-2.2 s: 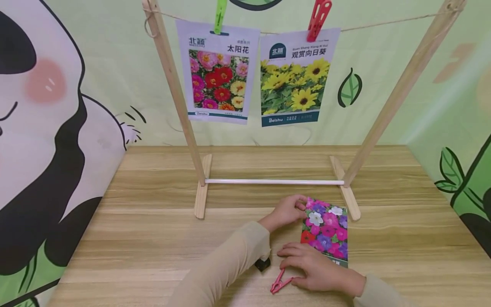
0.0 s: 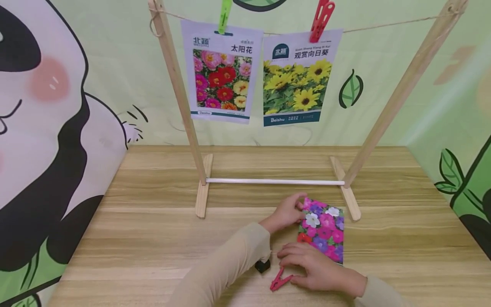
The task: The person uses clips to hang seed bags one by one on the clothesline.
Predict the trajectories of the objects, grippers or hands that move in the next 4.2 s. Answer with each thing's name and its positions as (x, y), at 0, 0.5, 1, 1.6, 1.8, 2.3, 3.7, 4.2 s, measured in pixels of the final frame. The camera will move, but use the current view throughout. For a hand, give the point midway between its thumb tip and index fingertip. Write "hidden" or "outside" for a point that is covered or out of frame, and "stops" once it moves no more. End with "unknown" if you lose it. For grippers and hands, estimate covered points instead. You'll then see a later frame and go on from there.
pink and purple petunia seed bag: (321, 233) (316, 233) (311, 232) (307, 230) (306, 230) (305, 229) (297, 228) (296, 226)
red plastic clothespin: (280, 281) (281, 272) (286, 261) (288, 253) (289, 250) (289, 244) (290, 225) (293, 217)
left hand: (299, 201) (293, 201) (289, 200) (286, 200) (285, 200) (284, 199) (277, 194) (275, 192)
right hand: (279, 263) (277, 257) (278, 251) (279, 244) (278, 242) (280, 235) (283, 219) (285, 212)

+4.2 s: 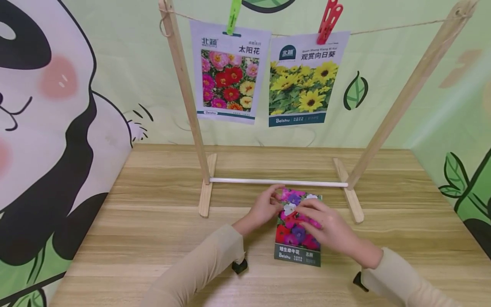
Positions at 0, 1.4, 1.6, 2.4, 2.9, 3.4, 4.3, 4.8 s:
pink and purple petunia seed bag: (298, 227) (296, 218) (296, 216) (297, 210) (298, 205) (300, 201) (303, 193) (305, 189)
red plastic clothespin: (296, 217) (305, 198) (305, 196) (308, 189) (310, 184) (312, 178) (318, 165) (324, 156)
left hand: (278, 193) (277, 185) (278, 184) (277, 179) (277, 176) (278, 172) (281, 165) (283, 162)
right hand: (288, 212) (297, 195) (297, 193) (302, 186) (304, 180) (305, 175) (308, 162) (319, 155)

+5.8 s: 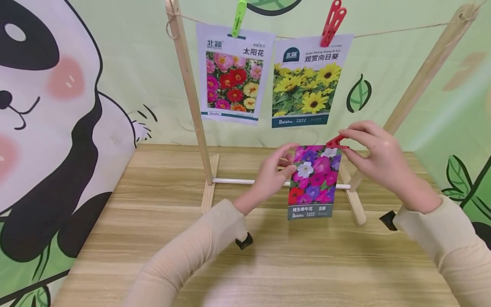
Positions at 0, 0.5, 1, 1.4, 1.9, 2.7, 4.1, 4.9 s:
pink and purple petunia seed bag: (314, 182) (318, 176) (322, 172) (326, 168) (328, 162) (334, 153) (343, 140) (348, 132)
red plastic clothespin: (337, 142) (343, 134) (347, 129) (351, 125) (356, 119) (363, 108) (379, 88) (384, 82)
left hand: (291, 155) (295, 150) (298, 145) (300, 141) (303, 136) (308, 127) (317, 112) (320, 104)
right hand: (329, 142) (336, 135) (342, 128) (346, 126) (351, 120) (357, 109) (374, 89) (379, 81)

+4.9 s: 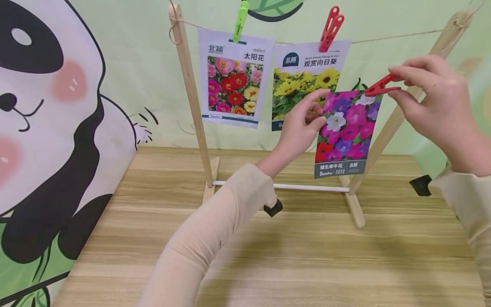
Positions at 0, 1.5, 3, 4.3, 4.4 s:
pink and purple petunia seed bag: (347, 135) (360, 120) (368, 101) (376, 90) (376, 90)
red plastic clothespin: (381, 86) (397, 63) (408, 36) (416, 19) (416, 20)
left hand: (319, 108) (330, 94) (336, 76) (343, 65) (344, 65)
right hand: (377, 85) (392, 62) (407, 29) (409, 13) (409, 13)

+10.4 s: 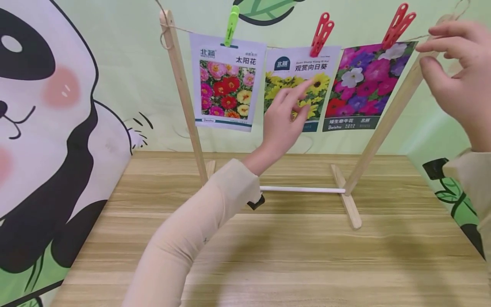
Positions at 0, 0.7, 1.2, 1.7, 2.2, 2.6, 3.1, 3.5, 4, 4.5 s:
left hand: (303, 97) (288, 109) (271, 118) (255, 127) (242, 131) (237, 136) (230, 140) (222, 144) (212, 150) (203, 152)
right hand: (406, 59) (399, 80) (394, 94) (390, 106) (388, 116) (385, 121) (385, 129) (382, 134) (378, 138) (375, 143)

